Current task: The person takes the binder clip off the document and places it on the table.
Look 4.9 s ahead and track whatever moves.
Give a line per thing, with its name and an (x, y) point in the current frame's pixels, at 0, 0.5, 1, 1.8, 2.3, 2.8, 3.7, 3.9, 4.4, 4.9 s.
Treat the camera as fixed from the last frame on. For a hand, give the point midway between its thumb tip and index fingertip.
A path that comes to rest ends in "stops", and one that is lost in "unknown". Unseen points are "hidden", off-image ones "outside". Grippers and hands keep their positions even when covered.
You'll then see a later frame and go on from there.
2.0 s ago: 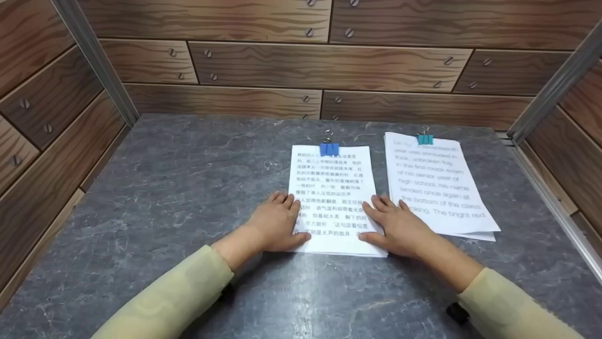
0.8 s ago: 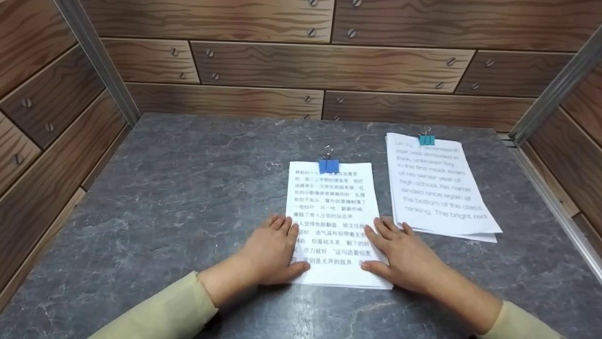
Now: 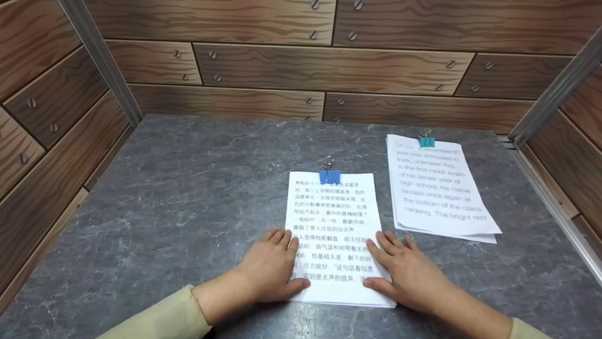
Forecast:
paper stack with Chinese text: (336, 234) (336, 234) (336, 234) (336, 234) (336, 234) (337, 233) (337, 232) (337, 231) (343, 241) (342, 263)
blue binder clip: (329, 176) (330, 176) (330, 176) (330, 176) (330, 176) (330, 175) (329, 174) (329, 170) (330, 175) (322, 190)

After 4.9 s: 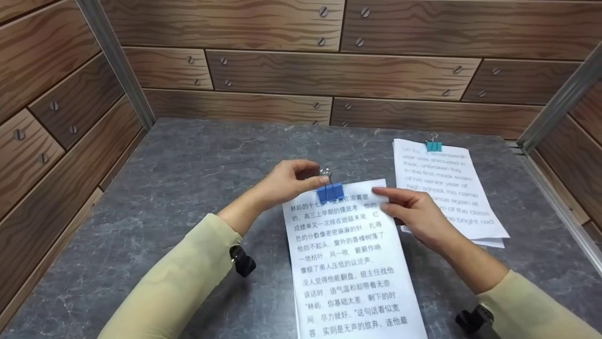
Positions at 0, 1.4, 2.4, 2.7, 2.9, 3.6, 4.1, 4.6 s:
paper stack with Chinese text: (348, 264) (345, 266) (355, 255) (354, 254) (354, 254) (353, 254) (353, 249) (349, 237)
blue binder clip: (329, 192) (319, 178) (223, 192) (217, 200) stops
left hand: (332, 178) (323, 167) (234, 177) (229, 184) (227, 186) (228, 190) (225, 184) (239, 165)
right hand: (382, 201) (379, 204) (389, 197) (389, 197) (389, 198) (388, 197) (389, 194) (388, 184)

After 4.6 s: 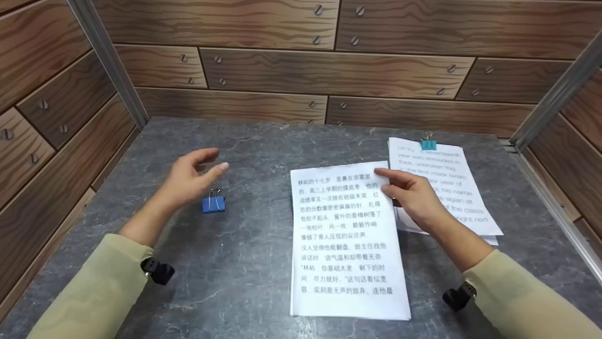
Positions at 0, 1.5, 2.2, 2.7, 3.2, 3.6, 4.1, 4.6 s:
paper stack with Chinese text: (345, 235) (333, 219) (330, 224) (331, 224) (322, 218) (303, 212) (287, 208) (285, 207)
left hand: (234, 164) (312, 233) (310, 237) (311, 238) (303, 235) (285, 230) (270, 227) (268, 226)
right hand: (384, 182) (371, 174) (371, 196) (369, 251) (362, 246) (344, 238) (329, 233) unknown

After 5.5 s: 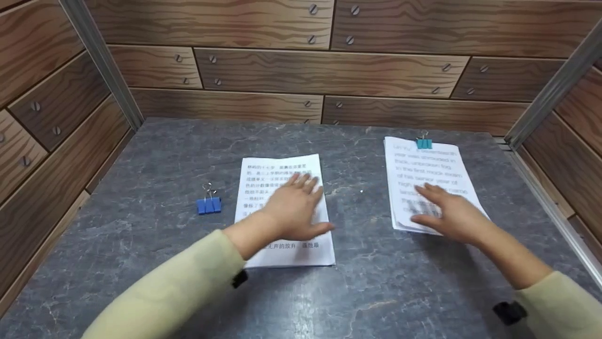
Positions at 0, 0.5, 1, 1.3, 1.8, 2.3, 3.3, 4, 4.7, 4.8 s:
paper stack with English text: (434, 187) (434, 187) (432, 188) (432, 187) (418, 194) (407, 202) (383, 219) stops
teal binder clip: (424, 143) (424, 143) (424, 143) (425, 144) (411, 148) (399, 154) (378, 166) stops
left hand: (335, 210) (404, 229) (413, 234) (407, 239) (396, 250) (386, 265) (362, 290) (358, 292) (351, 196) (348, 193)
right hand: (417, 207) (458, 212) (458, 222) (457, 224) (444, 232) (435, 243) (414, 264) (410, 267) stops

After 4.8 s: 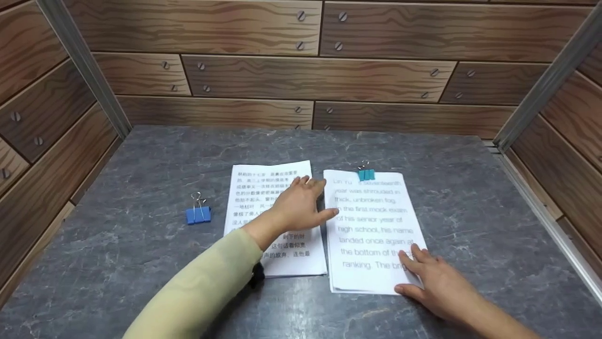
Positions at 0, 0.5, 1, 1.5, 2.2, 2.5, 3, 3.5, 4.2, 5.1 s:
paper stack with English text: (373, 229) (373, 229) (373, 229) (373, 228) (376, 226) (377, 225) (380, 226) (381, 238) (381, 250) (384, 247)
teal binder clip: (366, 174) (366, 174) (366, 174) (366, 174) (367, 174) (369, 174) (378, 168) (387, 171) (391, 177) (395, 173)

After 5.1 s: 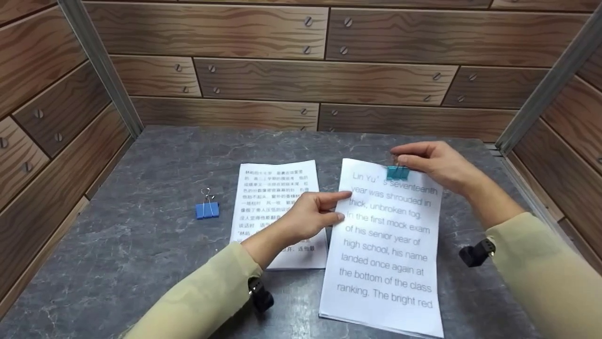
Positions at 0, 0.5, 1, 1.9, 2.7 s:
paper stack with English text: (387, 242) (382, 232) (378, 225) (374, 227) (372, 228)
teal binder clip: (398, 172) (416, 146) (420, 157) (436, 181) (443, 204)
left hand: (356, 208) (355, 201) (351, 198) (344, 199) (325, 199)
right hand: (400, 160) (424, 140) (427, 152) (443, 176) (452, 197)

